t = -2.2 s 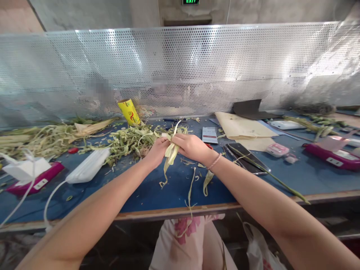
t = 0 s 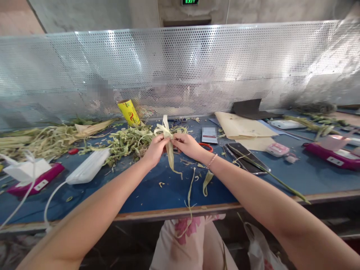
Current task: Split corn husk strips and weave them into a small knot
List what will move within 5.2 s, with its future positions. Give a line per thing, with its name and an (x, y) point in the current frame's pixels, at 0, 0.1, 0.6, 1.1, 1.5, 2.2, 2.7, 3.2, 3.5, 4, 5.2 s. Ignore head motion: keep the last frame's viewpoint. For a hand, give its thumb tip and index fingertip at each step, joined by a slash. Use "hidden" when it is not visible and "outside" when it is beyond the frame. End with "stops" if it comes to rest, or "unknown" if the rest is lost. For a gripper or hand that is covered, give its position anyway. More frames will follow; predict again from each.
pale split corn husk bundle: (169, 143) (169, 143) (171, 141) (173, 137) (174, 137) (171, 137) (178, 136) (172, 138) (170, 136) (175, 140) (179, 135)
right hand: (172, 141)/(177, 146) (172, 141)/(176, 146) (173, 139)/(177, 145) (176, 135)/(180, 142) (176, 135)/(179, 140) (172, 142)/(176, 141) (176, 141)/(178, 141) (175, 142)/(175, 144) (175, 142)/(173, 147) (171, 140)/(174, 140) (173, 138)/(173, 135)

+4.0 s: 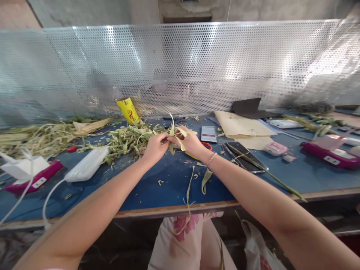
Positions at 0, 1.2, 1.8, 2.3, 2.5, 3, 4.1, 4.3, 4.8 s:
pale split corn husk bundle: (174, 138) (178, 133) (152, 135) (158, 133) (160, 127) (165, 127) (171, 129) (170, 128) (159, 124)
ball of brown twine: (141, 151) (141, 151) (141, 151) (147, 151) (160, 148) (166, 149) stops
left hand: (171, 142)/(172, 142) (165, 137)/(167, 142) (149, 144)/(143, 143) (151, 145)/(149, 143) (158, 141)/(154, 139) (169, 140)/(163, 141) (174, 145)/(171, 143) (174, 145)/(172, 142) (166, 137)/(161, 138)
right hand: (170, 139)/(173, 138) (172, 136)/(172, 133) (175, 144)/(172, 146) (175, 145)/(172, 147) (174, 146)/(172, 148) (175, 145)/(174, 147) (178, 133)/(175, 137) (177, 132)/(172, 135) (178, 129)/(174, 137)

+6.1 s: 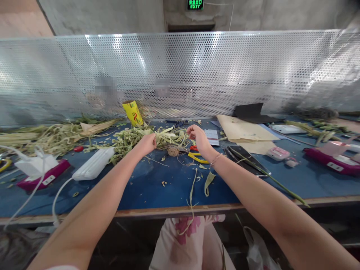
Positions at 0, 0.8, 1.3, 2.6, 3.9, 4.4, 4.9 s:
pale split corn husk bundle: (162, 133) (154, 117) (161, 123) (167, 129) (166, 128) (170, 130) (173, 134)
left hand: (154, 146)/(155, 144) (165, 131)/(155, 130) (171, 137)/(160, 134) (166, 134)/(168, 137) (166, 133)/(166, 138) (169, 135)/(172, 137) (178, 142)/(177, 144)
right hand: (192, 133)/(189, 133) (175, 147)/(168, 142) (176, 141)/(172, 134) (182, 136)/(179, 139) (210, 118)/(206, 123) (177, 135)/(174, 139) (182, 129)/(181, 133)

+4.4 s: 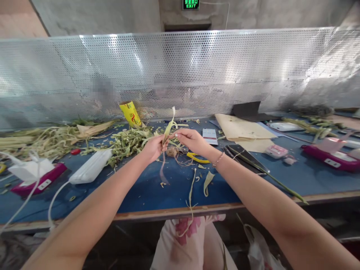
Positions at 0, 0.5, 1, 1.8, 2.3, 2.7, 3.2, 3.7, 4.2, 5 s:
pale split corn husk bundle: (168, 131) (171, 135) (175, 135) (177, 135) (175, 136) (175, 134) (173, 134) (171, 134) (174, 133) (178, 135)
left hand: (167, 136)/(170, 138) (176, 143)/(175, 144) (175, 143)/(178, 144) (177, 144)/(170, 143) (174, 144)/(172, 143) (174, 146)/(172, 147) (179, 146)/(176, 145) (178, 142)/(171, 142) (178, 142)/(173, 140) (181, 144)/(177, 146)
right hand: (175, 135)/(172, 139) (180, 130)/(179, 134) (182, 128)/(182, 132) (173, 140)/(177, 142) (178, 139)/(183, 143) (175, 138)/(183, 144) (173, 139)/(180, 145) (176, 135)/(178, 144) (175, 142)/(179, 144) (179, 132)/(171, 129)

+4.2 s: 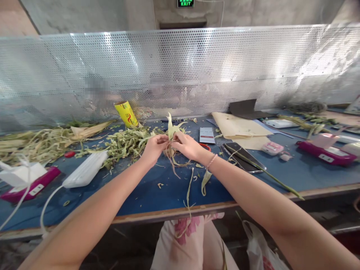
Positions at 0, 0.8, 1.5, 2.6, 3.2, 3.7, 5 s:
pale split corn husk bundle: (170, 133) (175, 135) (174, 133) (164, 129) (160, 129) (163, 129) (163, 130)
left hand: (174, 142)/(170, 139) (178, 144)/(173, 146) (172, 142)/(163, 128) (165, 136)/(164, 134) (161, 134)/(163, 130) (165, 138)/(165, 136) (163, 136)/(164, 134)
right hand: (172, 142)/(176, 144) (175, 132)/(167, 128) (172, 136)/(167, 138) (177, 134)/(175, 136) (173, 138)/(174, 144) (177, 131)/(174, 134) (173, 138)/(173, 126)

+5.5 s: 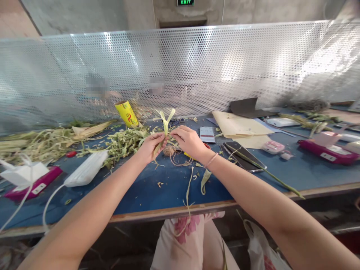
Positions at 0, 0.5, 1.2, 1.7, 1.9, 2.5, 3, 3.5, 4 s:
right hand: (174, 135)/(169, 137) (174, 135)/(172, 127) (173, 137)/(168, 136) (174, 137)/(172, 131) (172, 137)/(172, 132) (170, 139)/(172, 138) stops

